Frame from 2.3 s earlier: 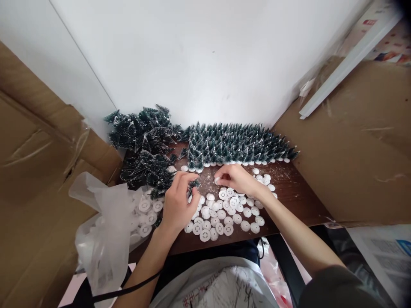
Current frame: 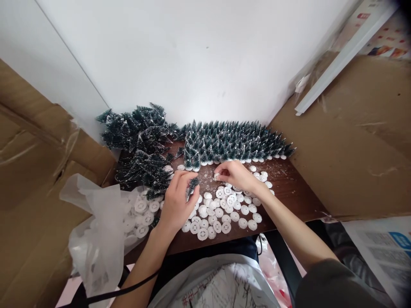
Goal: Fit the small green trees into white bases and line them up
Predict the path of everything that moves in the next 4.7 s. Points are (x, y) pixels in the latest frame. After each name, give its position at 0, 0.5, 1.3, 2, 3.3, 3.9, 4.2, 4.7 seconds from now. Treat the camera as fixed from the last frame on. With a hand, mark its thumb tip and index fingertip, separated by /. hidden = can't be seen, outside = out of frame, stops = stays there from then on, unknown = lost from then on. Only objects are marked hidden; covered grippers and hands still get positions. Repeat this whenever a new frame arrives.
small green tree: (193, 183) (193, 183) (193, 184) (198, 172) (202, 166) (208, 172) (207, 180) (205, 163)
round white base: (216, 176) (217, 176) (214, 178) (216, 176) (217, 172) (223, 164) (223, 163) (219, 168)
left hand: (195, 185)/(199, 176) (195, 185)/(199, 176) (195, 186)/(199, 177) (201, 174)/(205, 164) (205, 167)/(209, 159) (215, 172)/(223, 165) (217, 176)/(226, 173) (210, 166)/(208, 153)
right hand: (215, 178)/(212, 177) (217, 177)/(214, 177) (214, 179)/(211, 178) (215, 178)/(211, 177) (216, 174)/(213, 169) (224, 166)/(222, 161) (224, 165)/(222, 160) (218, 170)/(219, 164)

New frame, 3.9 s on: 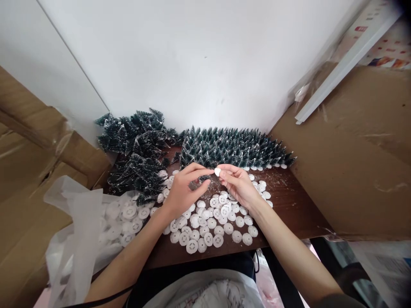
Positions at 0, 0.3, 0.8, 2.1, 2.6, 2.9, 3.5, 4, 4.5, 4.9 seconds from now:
small green tree: (202, 180) (200, 188) (198, 170) (204, 172) (208, 174) (206, 174) (206, 169) (204, 172) stops
round white base: (218, 171) (218, 171) (214, 176) (212, 176) (208, 181) (207, 182) (205, 177) (203, 179) (201, 179) (199, 178)
left hand: (209, 180)/(217, 173) (211, 184)/(220, 182) (204, 173)/(202, 159) (206, 175)/(208, 162) (208, 179)/(198, 149) (205, 179)/(194, 147) (198, 171)/(193, 147) (190, 167)/(183, 146) stops
right hand: (219, 174)/(218, 168) (219, 173)/(218, 167) (213, 178)/(214, 172) (210, 184)/(211, 173) (208, 186)/(209, 165) (208, 183)/(202, 162) (206, 181)/(202, 161) (202, 185)/(200, 164) (204, 179)/(202, 173) (206, 175)/(200, 174)

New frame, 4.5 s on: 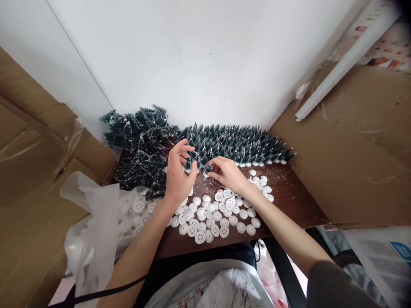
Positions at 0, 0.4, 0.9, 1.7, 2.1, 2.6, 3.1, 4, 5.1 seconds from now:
bunch of small green trees: hidden hidden hidden hidden hidden hidden hidden (145, 162) (149, 150)
left hand: (194, 161)/(189, 141) (194, 161)/(190, 141) (194, 162)/(191, 142) (194, 162)/(191, 143) (194, 162)/(190, 142) (194, 162)/(198, 149) (169, 161)/(176, 151) (163, 160)/(168, 152) (157, 147)/(152, 137)
right hand: (208, 174)/(206, 169) (210, 171)/(204, 169) (214, 172)/(214, 176) (211, 169)/(211, 173) (207, 168)/(207, 170) (218, 179)/(215, 179) (223, 197)/(214, 200) (218, 194)/(214, 194) (225, 192)/(220, 192)

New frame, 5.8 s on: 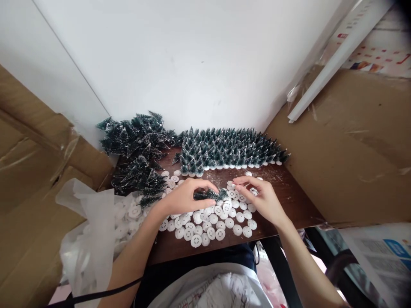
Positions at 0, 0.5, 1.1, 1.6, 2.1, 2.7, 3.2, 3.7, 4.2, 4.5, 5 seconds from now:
small green tree: hidden (202, 192) (208, 184) (205, 174) (206, 174) (201, 166) (198, 165) (200, 167) (200, 166) (200, 165) (206, 172)
round white base: hidden (230, 184) (222, 182) (218, 181) (227, 176) (226, 181) (230, 188) (227, 184) (225, 182) (230, 177) (224, 169)
left hand: (214, 202)/(220, 194) (211, 197)/(218, 194) (212, 188)/(204, 174) (210, 179)/(207, 170) (208, 176)/(210, 170) (201, 170)/(203, 163) (199, 169)/(201, 161) (202, 170)/(204, 162) (202, 170)/(204, 162) (201, 169)/(203, 162) (207, 175)/(210, 167)
right hand: (237, 186)/(234, 184) (231, 192)/(228, 188) (224, 183)/(224, 186) (219, 183)/(222, 177) (228, 177)/(228, 175) (228, 181)/(223, 181) (236, 187)/(230, 183) (232, 183)/(228, 180) (230, 182)/(226, 179) (234, 175)/(230, 175) (226, 171)/(227, 169)

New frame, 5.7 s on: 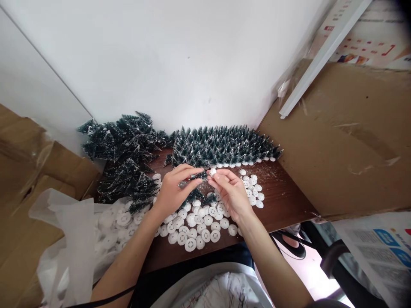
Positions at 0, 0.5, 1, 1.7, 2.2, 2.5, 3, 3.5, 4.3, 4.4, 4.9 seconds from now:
round white base: (213, 172) (209, 177) (207, 181) (203, 181) (205, 179) (203, 178) (199, 175) stops
left hand: (200, 179)/(205, 172) (197, 177)/(205, 170) (198, 178)/(206, 170) (193, 174)/(193, 160) (184, 168)/(185, 156) (184, 168)/(185, 156) (183, 168)/(184, 156) (178, 167)/(181, 157) (178, 167)/(184, 159) stops
right hand: (214, 175)/(216, 173) (208, 181)/(212, 171) (205, 185)/(204, 177) (202, 184)/(201, 165) (208, 178)/(204, 166) (209, 177)/(202, 167) (203, 174)/(199, 164) (201, 175)/(198, 163) (204, 174)/(201, 165) (204, 174)/(201, 165) (204, 176)/(203, 170)

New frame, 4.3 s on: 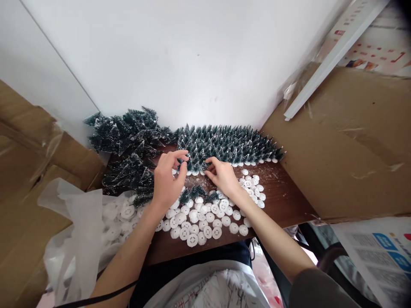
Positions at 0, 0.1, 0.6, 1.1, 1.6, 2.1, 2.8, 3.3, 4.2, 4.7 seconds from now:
small green tree: hidden hidden hidden hidden hidden (199, 189) (202, 175) (202, 173) (206, 172) (207, 172)
round white base: hidden hidden hidden hidden hidden hidden (219, 194) (217, 194) (216, 173) (215, 172)
left hand: (184, 162)/(189, 155) (184, 162)/(189, 155) (184, 163)/(189, 156) (187, 164)/(193, 159) (187, 164)/(192, 159) (211, 190)/(214, 187) (204, 176)/(208, 172) stops
right hand: (207, 171)/(204, 163) (207, 171)/(204, 163) (207, 173)/(206, 168) (207, 173)/(207, 169) (208, 172)/(209, 169) (215, 201)/(211, 196) (216, 197)/(218, 191) (219, 195)/(215, 195) (219, 172)/(216, 166) (218, 171)/(216, 166)

